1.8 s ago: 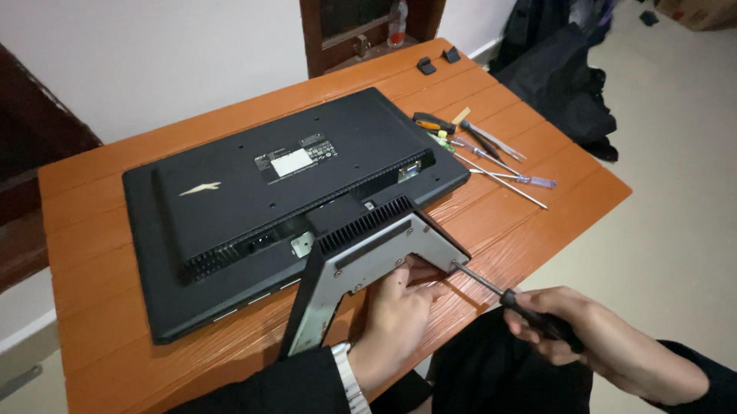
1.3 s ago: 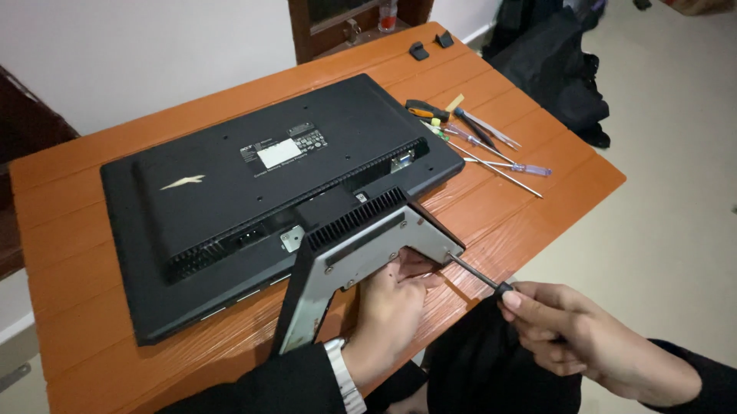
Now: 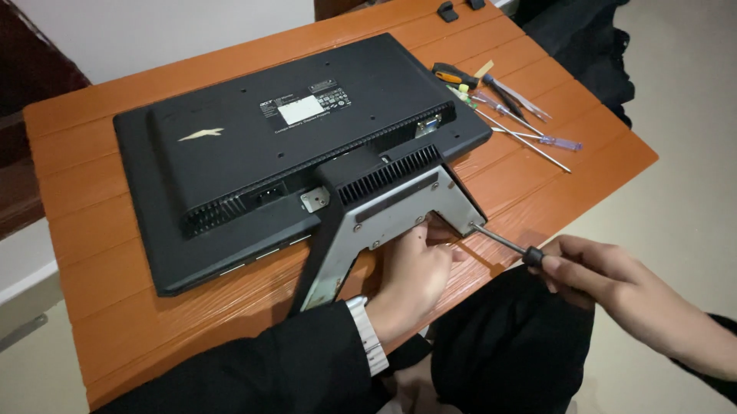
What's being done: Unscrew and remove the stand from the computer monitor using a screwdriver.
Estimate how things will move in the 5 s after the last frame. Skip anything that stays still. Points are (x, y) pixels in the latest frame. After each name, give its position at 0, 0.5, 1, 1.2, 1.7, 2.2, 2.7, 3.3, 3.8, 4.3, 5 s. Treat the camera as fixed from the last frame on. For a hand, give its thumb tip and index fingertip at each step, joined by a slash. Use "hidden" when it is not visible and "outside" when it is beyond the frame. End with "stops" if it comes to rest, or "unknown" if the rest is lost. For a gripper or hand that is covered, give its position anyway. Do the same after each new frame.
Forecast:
black-handled screwdriver: (536, 258) (526, 267) (527, 265) (526, 266) (526, 259) (525, 258) (519, 264) (519, 257) stops
left hand: (439, 254)/(460, 246) (435, 252)/(453, 239) (432, 251)/(456, 230) (439, 256)/(453, 230) (435, 253)/(445, 215) (437, 253)/(452, 221) (428, 253)/(446, 224) (433, 246)/(422, 221) (445, 240)/(444, 225) (444, 232)/(452, 229) (442, 233)/(447, 230)
right hand: (545, 257)/(542, 285) (523, 269)/(535, 293) (534, 261)/(519, 291) (529, 264)/(518, 297) (526, 261)/(523, 288) (517, 277)/(526, 272) (513, 274)/(534, 252) (533, 271)/(535, 254) (528, 271)/(536, 251) (524, 271)/(541, 249) (521, 272)/(532, 257)

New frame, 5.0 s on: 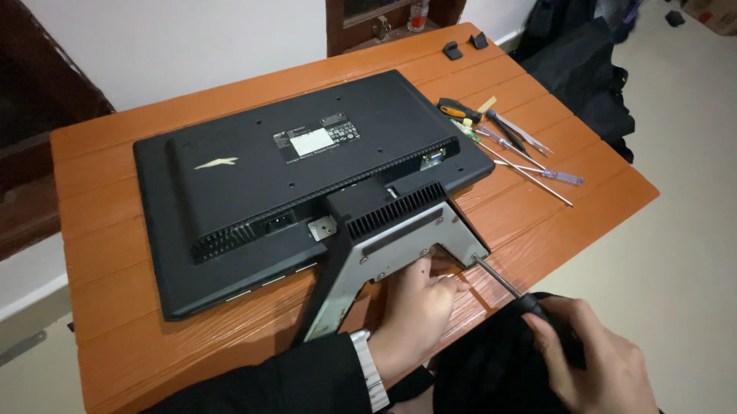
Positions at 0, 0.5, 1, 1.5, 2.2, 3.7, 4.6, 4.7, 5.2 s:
left hand: (449, 282)/(454, 278) (444, 284)/(462, 271) (439, 289)/(468, 273) (440, 290)/(466, 273) (441, 287)/(468, 272) (431, 285)/(461, 260) (433, 279)/(459, 267) (434, 279)/(459, 275) (432, 280)/(459, 275)
right hand: (530, 327)/(541, 311) (530, 328)/(533, 315) (528, 328)/(538, 324) (518, 330)/(549, 349) (515, 328)/(543, 344) (553, 302)/(540, 300) (515, 317)/(538, 299) (532, 310)/(537, 296) (526, 314)/(535, 303)

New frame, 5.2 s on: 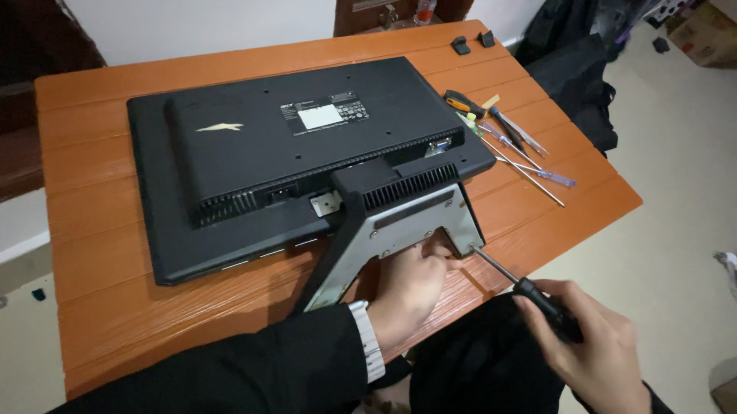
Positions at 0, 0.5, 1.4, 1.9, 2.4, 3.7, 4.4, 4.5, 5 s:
left hand: (434, 267)/(461, 264) (441, 265)/(467, 253) (437, 269)/(464, 265) (435, 268)/(460, 263) (436, 265)/(463, 260) (431, 260)/(457, 256) (431, 270)/(450, 231) (427, 269)/(437, 223) (425, 268)/(419, 243)
right hand: (524, 305)/(533, 295) (532, 319)/(539, 321) (520, 307)/(544, 306) (544, 297)/(550, 296) (550, 293)/(560, 306) (527, 305)/(546, 292) (534, 306)/(536, 301) (532, 305)/(533, 296) (512, 310)/(527, 289)

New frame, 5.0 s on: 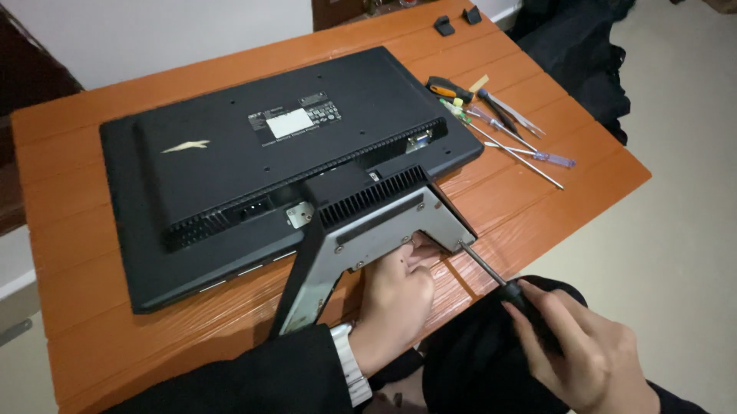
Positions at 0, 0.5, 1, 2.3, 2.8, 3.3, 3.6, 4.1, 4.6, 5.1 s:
black-handled screwdriver: (514, 294) (517, 289) (517, 292) (518, 285) (511, 285) (509, 281) (504, 282) (517, 283) (518, 284) (513, 288)
left hand: (417, 271)/(412, 244) (423, 274)/(433, 266) (417, 288)/(413, 286) (422, 281)/(415, 282) (411, 287)/(411, 282) (416, 280)/(409, 280) (418, 278)/(408, 278) (425, 276)/(407, 275) (426, 278)/(412, 278) (429, 271)/(432, 280)
right hand: (511, 312)/(525, 289) (522, 308)/(528, 315) (520, 309)/(531, 284) (519, 301)/(525, 294) (522, 288)/(526, 280) (541, 281)/(532, 284) (531, 280)/(525, 290) (531, 299)/(539, 290) (551, 307)/(569, 311) (555, 322)/(566, 320)

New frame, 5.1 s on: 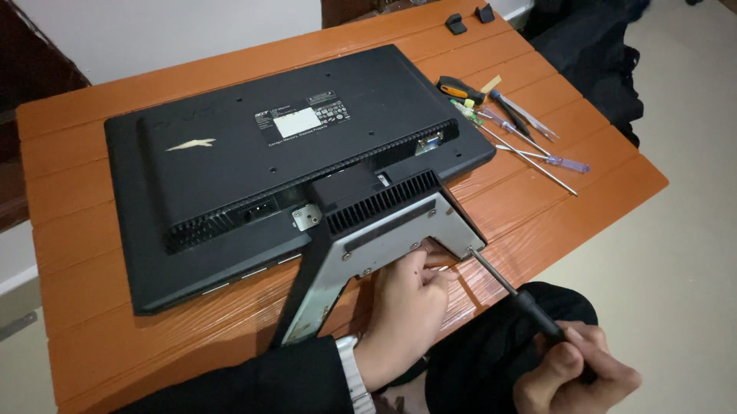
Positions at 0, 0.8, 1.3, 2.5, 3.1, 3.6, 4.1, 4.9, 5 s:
left hand: (438, 282)/(442, 292) (434, 282)/(431, 289) (437, 280)/(421, 288) (437, 279)/(423, 287) (438, 278)/(427, 287) (432, 276)/(432, 280) (432, 276)/(429, 284) (439, 273)/(433, 283) (436, 273)/(439, 278)
right hand: (574, 344)/(584, 340) (552, 345)/(552, 341) (582, 355)/(585, 324) (560, 341)/(580, 331) (557, 321)/(549, 339) (542, 351)/(573, 330) (562, 313)/(568, 320) (559, 354)/(579, 317) (567, 325)/(576, 296)

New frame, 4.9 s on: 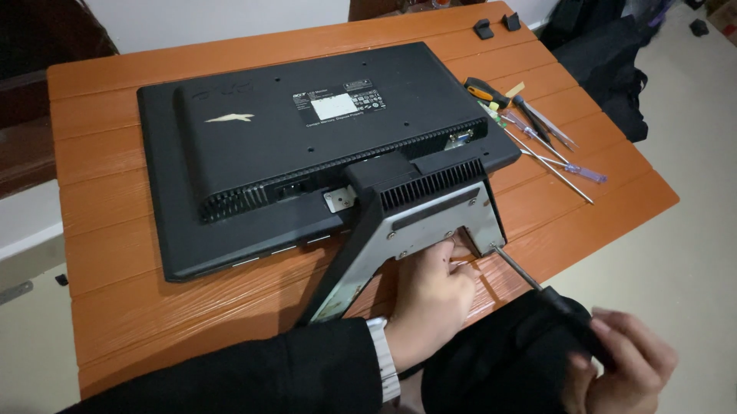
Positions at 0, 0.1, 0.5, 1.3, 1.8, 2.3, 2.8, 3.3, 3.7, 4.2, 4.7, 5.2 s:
left hand: (464, 270)/(459, 279) (461, 270)/(465, 275) (458, 270)/(456, 279) (464, 271)/(465, 279) (461, 272)/(464, 276) (466, 274)/(458, 282) (471, 272)/(459, 279) (477, 273)/(467, 278) (473, 271)/(460, 279) (469, 271)/(458, 278) (487, 270)/(486, 268) (486, 266)/(488, 249)
right hand: (580, 355)/(599, 321) (589, 327)/(598, 301) (573, 311)/(573, 300) (545, 334)/(570, 309) (564, 327)/(581, 309) (564, 324)/(577, 320) (569, 331)/(566, 324) (553, 317)/(565, 324) (562, 321)/(569, 327) (564, 324)/(570, 329) (561, 323)/(568, 330) (562, 317)/(570, 328)

